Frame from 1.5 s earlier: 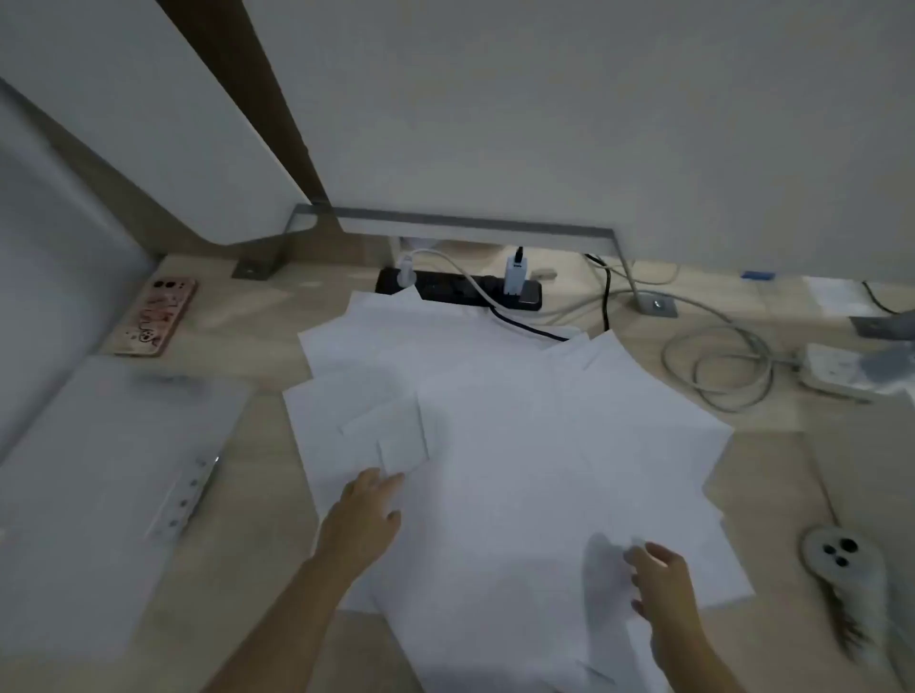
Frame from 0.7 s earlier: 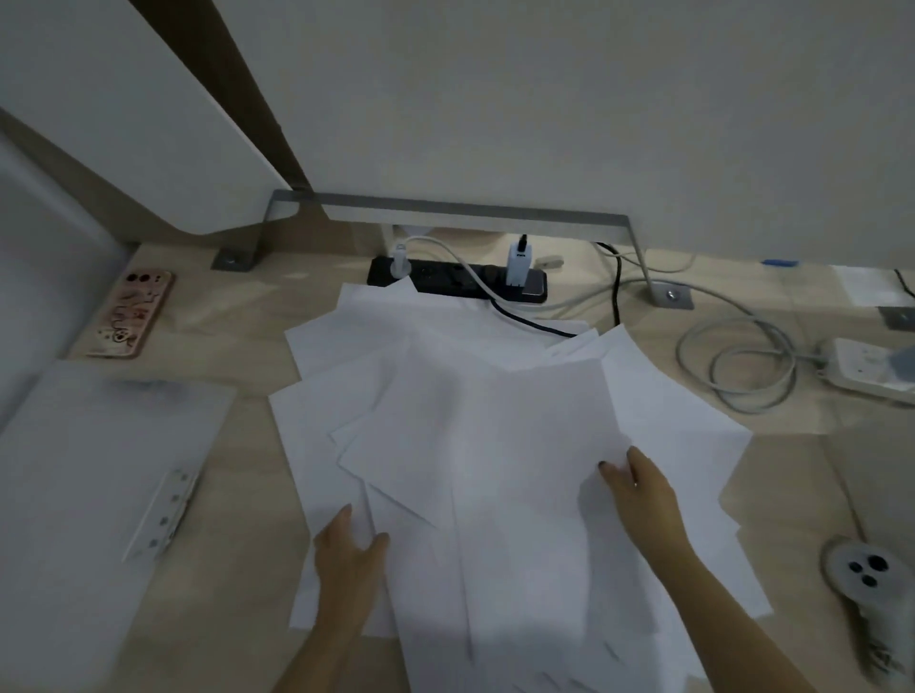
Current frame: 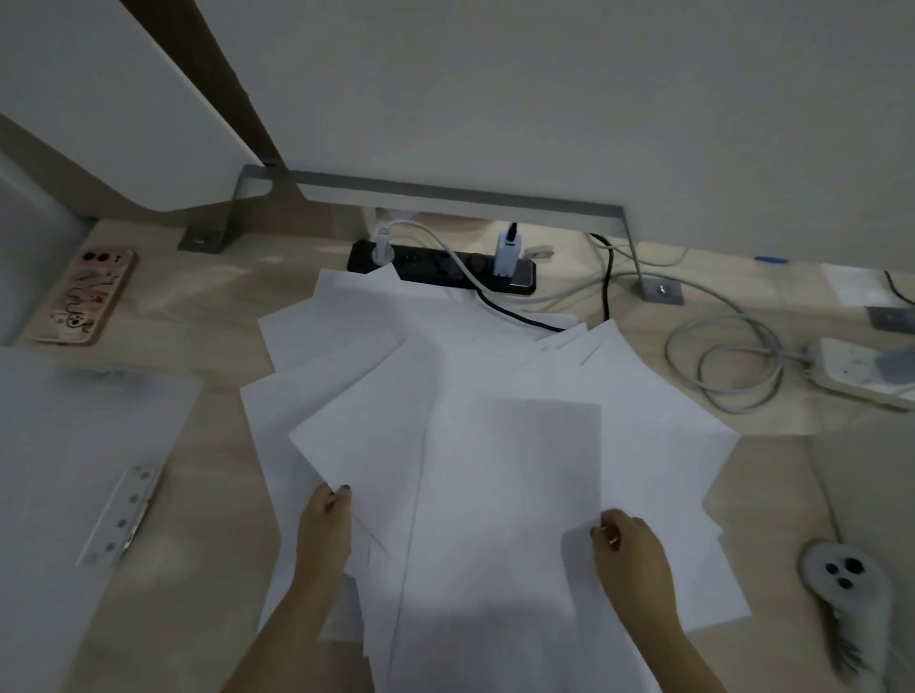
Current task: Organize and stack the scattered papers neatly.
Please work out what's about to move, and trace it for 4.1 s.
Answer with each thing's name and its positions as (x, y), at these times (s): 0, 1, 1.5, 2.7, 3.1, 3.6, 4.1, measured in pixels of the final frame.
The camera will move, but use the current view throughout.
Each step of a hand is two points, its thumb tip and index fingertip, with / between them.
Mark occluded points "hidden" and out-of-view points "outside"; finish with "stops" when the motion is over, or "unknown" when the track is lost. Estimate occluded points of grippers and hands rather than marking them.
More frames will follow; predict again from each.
first bunch of white paper sheets: (479, 522) (444, 506) (456, 498) (410, 495) (430, 495) (519, 409) (416, 466)
left hand: (347, 486)/(343, 511) (365, 501)/(360, 518) (304, 494)/(297, 487) (336, 536)/(332, 525) (323, 516)/(327, 516) (326, 518)/(314, 508) (269, 481)/(301, 486)
right hand: (602, 527)/(595, 525) (530, 511)/(530, 516) (573, 505)/(585, 493) (583, 477)/(617, 464) (548, 466)/(544, 473) (706, 334)/(693, 324) (509, 433)/(494, 428)

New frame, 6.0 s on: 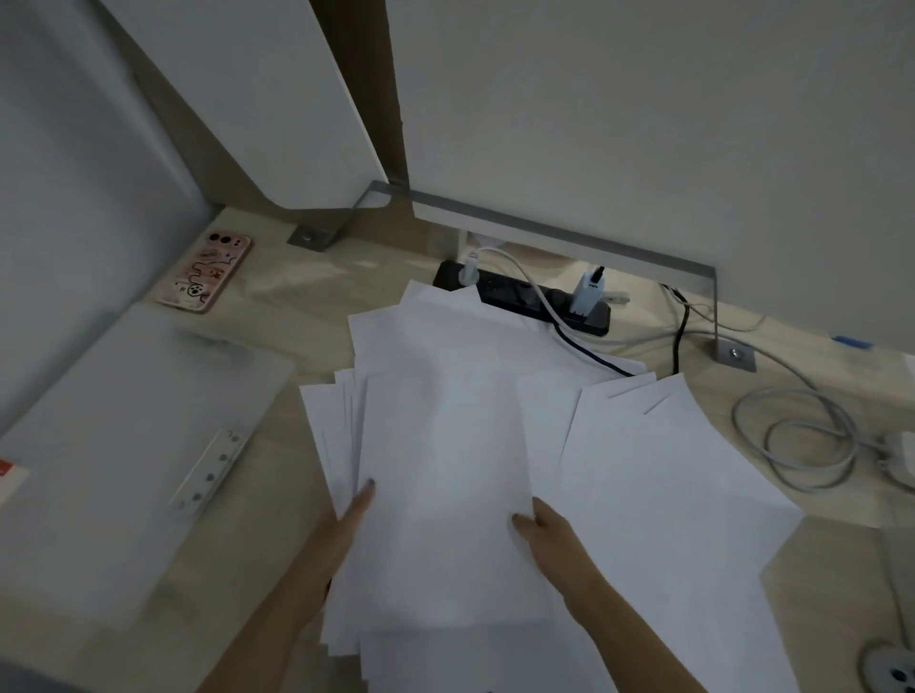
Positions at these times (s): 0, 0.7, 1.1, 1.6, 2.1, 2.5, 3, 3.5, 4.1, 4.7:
first bunch of white paper sheets: (436, 500) (432, 470) (388, 410) (430, 311) (349, 367) (478, 490) (450, 498) (430, 519) (516, 387) (523, 447)
left hand: (377, 470)/(356, 489) (391, 509)/(389, 459) (333, 517)/(371, 427) (333, 416)/(347, 356) (292, 362)/(317, 340) (348, 491)/(355, 471) (331, 505)/(382, 508) (383, 534)/(355, 519) (412, 489)/(410, 438) (431, 453)/(421, 392)
right hand: (517, 515)/(504, 502) (538, 495)/(535, 465) (513, 448)/(504, 399) (612, 359)/(587, 356) (527, 494)/(524, 472) (763, 422)/(759, 401) (556, 534)/(557, 513) (462, 632)/(474, 682) (619, 468)/(584, 402) (602, 467)/(593, 424)

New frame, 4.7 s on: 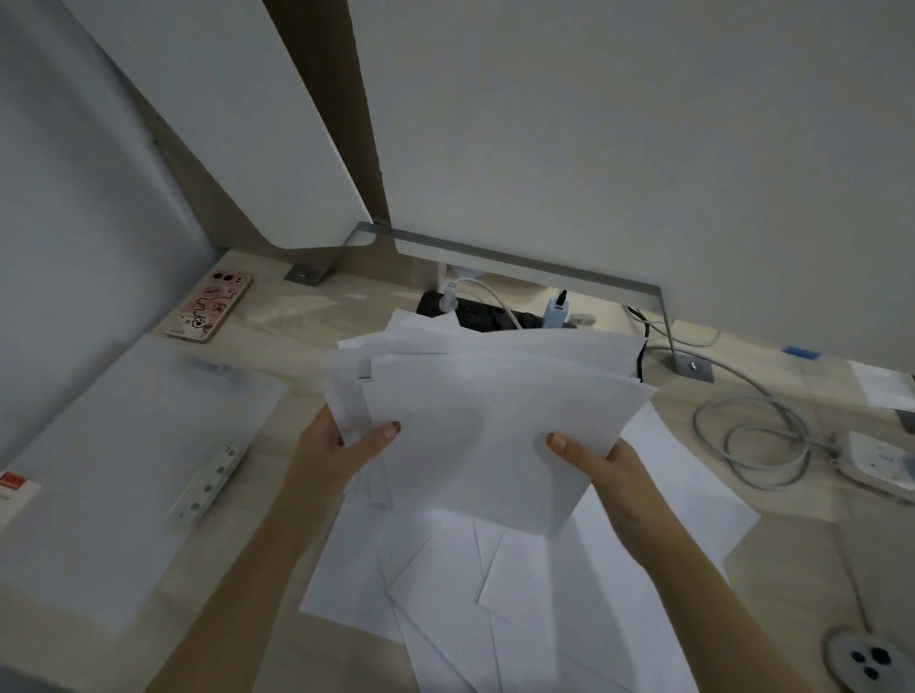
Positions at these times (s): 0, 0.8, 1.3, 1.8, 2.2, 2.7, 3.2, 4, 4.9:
first bunch of white paper sheets: (479, 429) (489, 438) (490, 461) (482, 448) (494, 443) (522, 416) (528, 474) (547, 479) (724, 681)
left hand: (398, 430)/(393, 386) (394, 450)/(384, 416) (420, 457)/(422, 421) (423, 422)/(416, 398) (411, 424)/(396, 391) (451, 455)/(436, 423) (456, 476)/(445, 431) (470, 506)/(460, 469) (645, 640)/(636, 660)
right hand: (544, 441)/(543, 413) (594, 447)/(584, 426) (630, 347)/(620, 371) (571, 409)/(571, 383) (616, 424)/(586, 401) (616, 460)/(601, 443) (599, 498)/(592, 466) (606, 551)/(592, 535) outside

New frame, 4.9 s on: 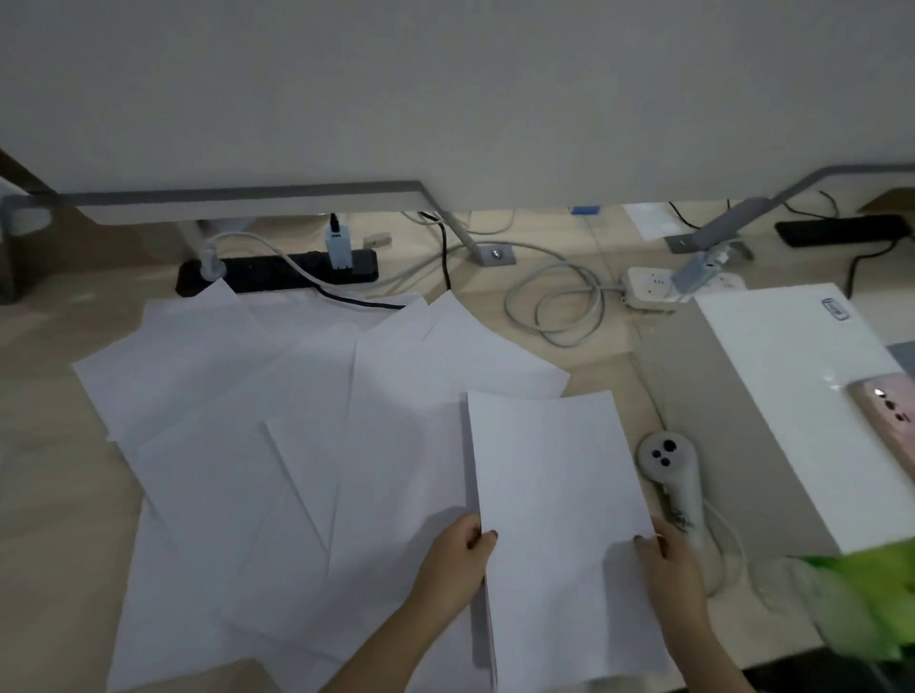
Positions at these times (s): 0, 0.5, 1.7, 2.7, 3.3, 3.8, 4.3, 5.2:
first bunch of white paper sheets: (562, 529) (563, 509) stops
second bunch of white paper sheets: (400, 486) (400, 486) (398, 485) (256, 504) (210, 528) (188, 532) (237, 460) (166, 482)
left hand: (491, 528)/(491, 548) (410, 509)/(406, 476) (352, 515)/(348, 495) (146, 564)/(163, 549) (87, 556)/(108, 538) (96, 571)/(91, 558) (157, 475)/(150, 460) (100, 487)/(112, 483)
right hand: (643, 546)/(633, 536) (569, 518)/(564, 485) (481, 531)/(488, 474) (362, 506)/(389, 473) (369, 494)/(370, 468) (327, 479)/(351, 446) (360, 484)/(368, 476) (282, 530)/(270, 507)

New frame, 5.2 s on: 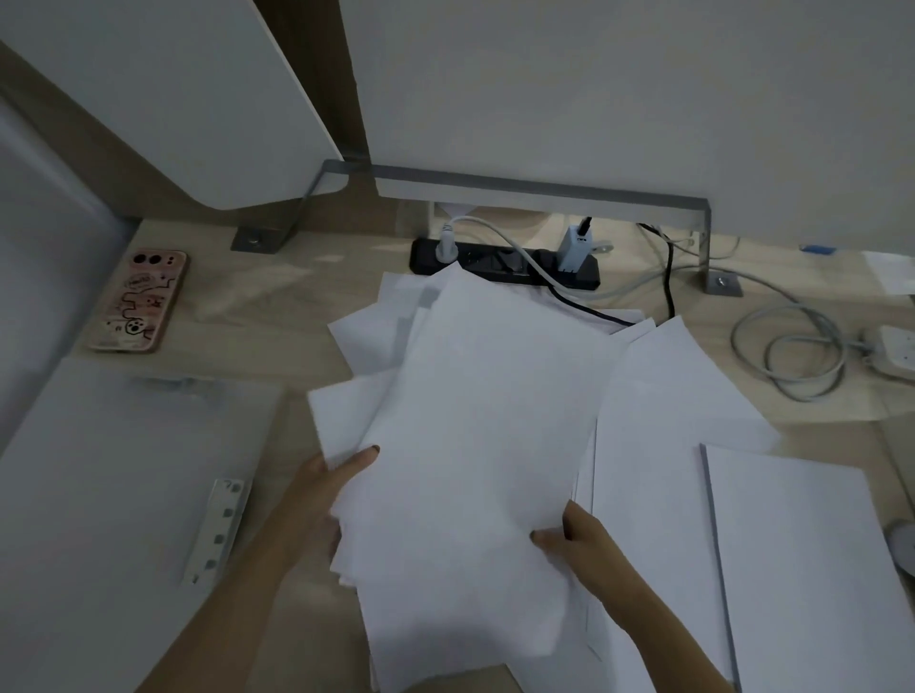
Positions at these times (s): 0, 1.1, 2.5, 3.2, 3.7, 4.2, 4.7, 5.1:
second bunch of white paper sheets: (472, 472) (539, 397) (576, 469) (765, 535) (863, 613) (848, 609) (834, 587) (834, 587)
third bunch of white paper sheets: hidden hidden hidden hidden (682, 509) (682, 509) (682, 509) (659, 509)
left hand: (379, 454)/(382, 451) (427, 396)/(407, 369) (473, 448)/(487, 441) (652, 485)/(637, 522) (742, 547)/(747, 565) (725, 543)/(718, 554) (607, 503)/(552, 482) (587, 484)/(552, 461)
right hand: (534, 535)/(521, 509) (599, 428)/(609, 397) (635, 480)/(625, 464) (841, 526)/(822, 532) outside (914, 610)/outside (725, 563)/(746, 508) (723, 574)/(737, 517)

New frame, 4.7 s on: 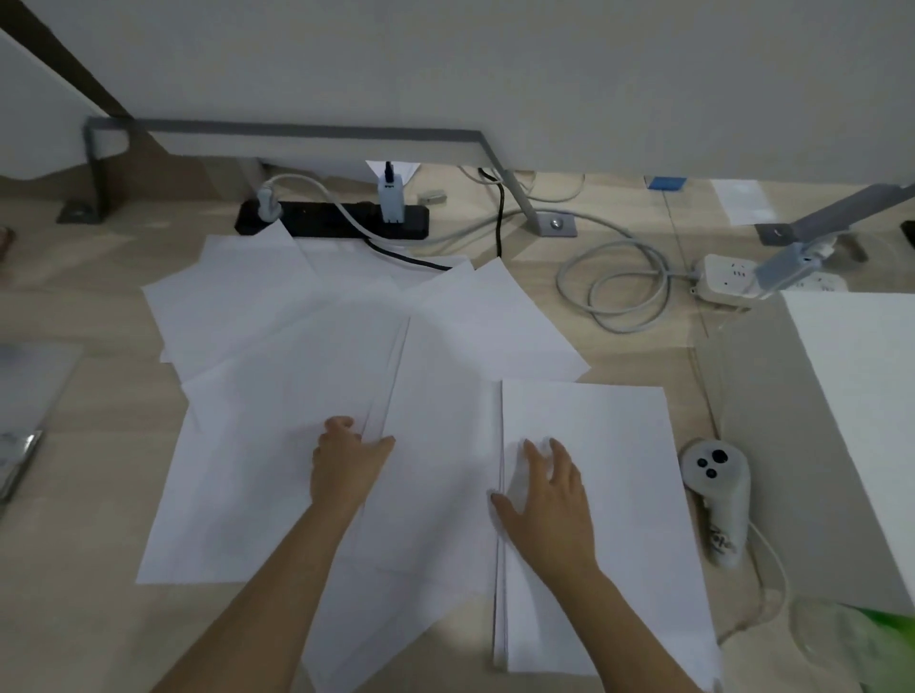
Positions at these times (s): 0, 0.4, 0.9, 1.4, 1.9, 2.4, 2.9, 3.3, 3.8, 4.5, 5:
third bunch of white paper sheets: (436, 443) (407, 433) (291, 404) (301, 402) (259, 395) (249, 396) (244, 364) (213, 453) (199, 458) outside outside
left hand: (393, 438)/(351, 424) (361, 418)/(344, 401) (223, 388)/(212, 385) (255, 384)/(233, 350) (182, 386)/(195, 373) (116, 423)/(125, 409) (103, 464)/(126, 455) (80, 448)/(129, 442) (164, 457)/(167, 439) outside outside
right hand: (493, 485)/(528, 434) (497, 497)/(525, 444) (452, 486)/(472, 440) (388, 512)/(418, 447) (414, 461)/(407, 468) (388, 428)/(400, 403) (335, 412)/(330, 387) (331, 462)/(319, 450) (279, 464)/(307, 431) outside/(61, 248) (183, 312)/(183, 277)

